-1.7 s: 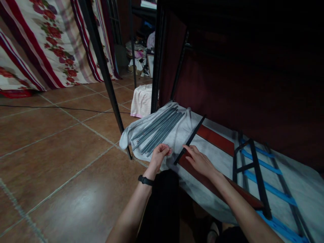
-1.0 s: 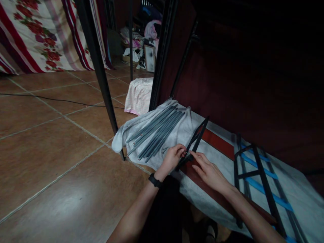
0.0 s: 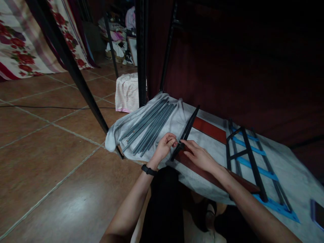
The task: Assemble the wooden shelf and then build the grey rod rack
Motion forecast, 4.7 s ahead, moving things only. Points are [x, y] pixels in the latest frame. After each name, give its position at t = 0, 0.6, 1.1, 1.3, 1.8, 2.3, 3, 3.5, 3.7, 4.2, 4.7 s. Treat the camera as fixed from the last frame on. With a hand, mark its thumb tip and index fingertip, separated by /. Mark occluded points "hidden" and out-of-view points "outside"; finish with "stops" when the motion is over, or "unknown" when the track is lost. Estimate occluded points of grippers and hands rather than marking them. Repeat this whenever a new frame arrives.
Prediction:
wooden shelf with black metal frame: [213, 150] [207, 149] [199, 146] [197, 145] [197, 145] [201, 145] [214, 150] [218, 151] stops
left hand: [177, 140]/[176, 140] [176, 140]/[176, 140] [174, 140]/[174, 138] [173, 140]/[173, 140] [174, 140]/[176, 140] [178, 141]/[179, 140] [181, 142]/[180, 141] [183, 142]/[183, 138] [183, 143]/[184, 140] [182, 140]/[179, 141] [185, 144]/[183, 141]
right hand: [186, 153]/[180, 141] [185, 152]/[181, 140] [181, 148]/[180, 141] [180, 148]/[179, 141] [180, 149]/[180, 142] [181, 149]/[179, 141] [183, 149]/[181, 140] [184, 149]/[182, 139] [184, 149]/[183, 139] [184, 149]/[184, 138] [190, 150]/[186, 146]

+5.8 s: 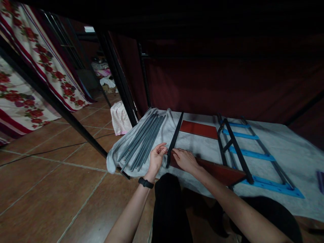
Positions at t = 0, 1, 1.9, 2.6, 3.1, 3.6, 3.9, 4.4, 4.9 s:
left hand: [167, 150]/[166, 144] [166, 150]/[167, 152] stops

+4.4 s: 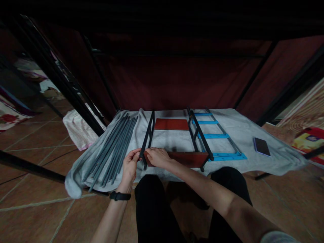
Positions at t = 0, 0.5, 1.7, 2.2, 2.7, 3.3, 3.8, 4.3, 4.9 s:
left hand: [141, 151]/[141, 151] [139, 151]/[140, 153] [142, 150]/[140, 152] [142, 151]/[140, 151] [142, 151]/[140, 152] [141, 151]/[140, 152] [140, 151]/[140, 152] [133, 156]/[136, 153] [145, 173]/[149, 165]
right hand: [149, 155]/[146, 154] [148, 155]/[146, 154] [213, 152]/[212, 154] [213, 151]/[213, 157] [211, 148]/[211, 156] [211, 149]/[212, 156] [211, 151]/[213, 156] unknown

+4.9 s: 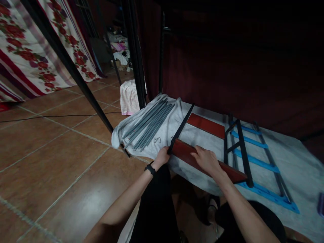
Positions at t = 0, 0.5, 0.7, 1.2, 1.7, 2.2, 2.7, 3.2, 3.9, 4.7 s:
wooden shelf with black metal frame: [208, 145] [208, 146] [208, 146] [207, 146] [205, 147] [201, 146] [197, 144] [191, 142] [195, 143] [202, 143]
left hand: [168, 156]/[173, 151] [169, 156]/[175, 149] [169, 156]/[174, 151] [169, 156]/[173, 150] [166, 153]/[171, 150] [159, 143]/[159, 143] [163, 149]/[166, 150] [165, 149]/[169, 149] [167, 150]/[170, 151] [168, 151]/[171, 150]
right hand: [193, 153]/[195, 153] [195, 153]/[197, 153] [195, 153]/[197, 154] [191, 150]/[191, 144] [179, 145]/[170, 143] [177, 145]/[170, 144] [180, 142]/[172, 142] [180, 142]/[175, 141] [178, 145]/[176, 138] [181, 147]/[183, 147]

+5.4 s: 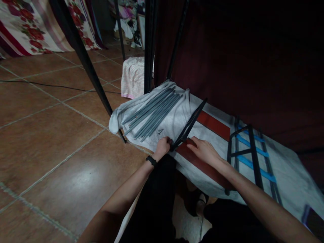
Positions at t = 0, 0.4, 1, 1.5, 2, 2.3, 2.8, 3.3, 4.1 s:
wooden shelf with black metal frame: [215, 144] [215, 144] [215, 144] [216, 144] [216, 144] [216, 144] [216, 146] [211, 144] [205, 143]
left hand: [170, 142]/[172, 144] [171, 143]/[171, 144] [171, 144]/[172, 146] [172, 143]/[172, 146] [175, 150]/[175, 149] [174, 151]/[175, 149] [173, 149]/[175, 150] [174, 143]/[174, 145] [172, 143]/[174, 143]
right hand: [190, 145]/[190, 143] [185, 142]/[180, 136] [188, 140]/[181, 136] [189, 141]/[181, 135] [189, 141]/[182, 134] [189, 141]/[182, 132] [189, 141]/[182, 131] [189, 142]/[183, 133] [190, 143]/[184, 133]

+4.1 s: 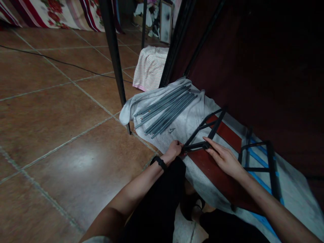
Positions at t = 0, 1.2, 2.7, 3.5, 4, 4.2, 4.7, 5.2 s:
wooden shelf with black metal frame: [228, 155] [222, 154] [224, 155] [229, 154] [237, 158] [237, 158] [238, 159] [240, 161]
right hand: [209, 151]/[204, 138] [208, 151]/[203, 140] [206, 155]/[206, 154] [208, 154]/[207, 155] [208, 154]/[207, 157] [208, 154]/[206, 155] [206, 154]/[204, 154] [207, 155]/[203, 153]

